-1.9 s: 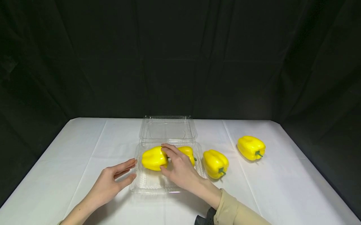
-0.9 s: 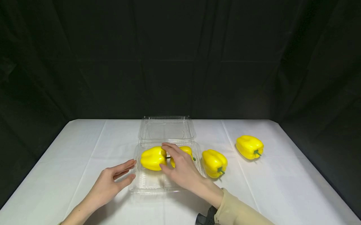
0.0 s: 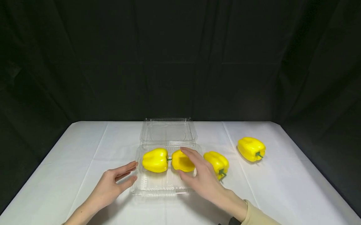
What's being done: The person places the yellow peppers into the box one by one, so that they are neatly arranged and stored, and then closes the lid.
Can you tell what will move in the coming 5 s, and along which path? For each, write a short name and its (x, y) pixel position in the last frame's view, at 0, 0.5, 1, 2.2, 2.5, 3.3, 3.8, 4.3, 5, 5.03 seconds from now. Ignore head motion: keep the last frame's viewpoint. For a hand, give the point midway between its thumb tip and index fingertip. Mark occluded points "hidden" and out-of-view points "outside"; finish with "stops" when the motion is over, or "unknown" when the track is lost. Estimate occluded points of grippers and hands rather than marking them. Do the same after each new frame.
right hand: (186, 158) (195, 158) (202, 158) (221, 158) stops

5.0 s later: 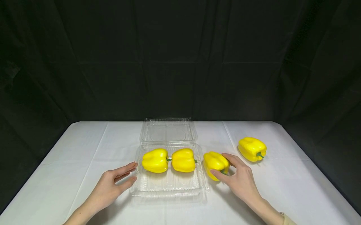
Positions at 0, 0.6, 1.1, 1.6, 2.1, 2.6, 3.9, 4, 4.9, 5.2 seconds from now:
yellow bell pepper: (216, 166) (217, 164) (217, 164) (219, 160) (220, 158) (219, 157) (209, 159) (208, 159) (198, 162) (196, 163)
right hand: (221, 160) (223, 159) (224, 158) (226, 155) (228, 153) (228, 152) (219, 155) (218, 155) (209, 156) (207, 157)

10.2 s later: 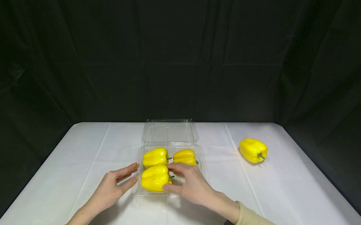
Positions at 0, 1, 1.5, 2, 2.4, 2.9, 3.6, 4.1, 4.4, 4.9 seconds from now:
right hand: (172, 174) (174, 173) (185, 172) (195, 169) (204, 167) (216, 161) (233, 156) (240, 153) (246, 150) (256, 146)

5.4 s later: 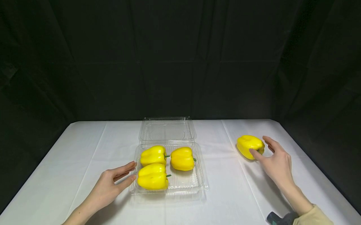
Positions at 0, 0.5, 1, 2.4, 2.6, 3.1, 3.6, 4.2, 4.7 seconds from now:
yellow bell pepper: (250, 147) (250, 147) (250, 147) (249, 146) (248, 146) (246, 146) (243, 145) (239, 146) (234, 146)
right hand: (260, 141) (260, 143) (259, 144) (259, 142) (258, 142) (257, 142) (255, 142) (251, 143) (245, 144)

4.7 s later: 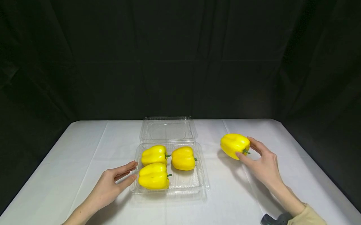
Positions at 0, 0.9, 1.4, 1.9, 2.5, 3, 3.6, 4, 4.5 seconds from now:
yellow bell pepper: (235, 146) (224, 146) (218, 145) (213, 147) (207, 151) (202, 155) (195, 163) (191, 169) (188, 171)
right hand: (246, 143) (235, 144) (230, 143) (226, 144) (221, 148) (216, 151) (209, 159) (206, 164) (203, 166)

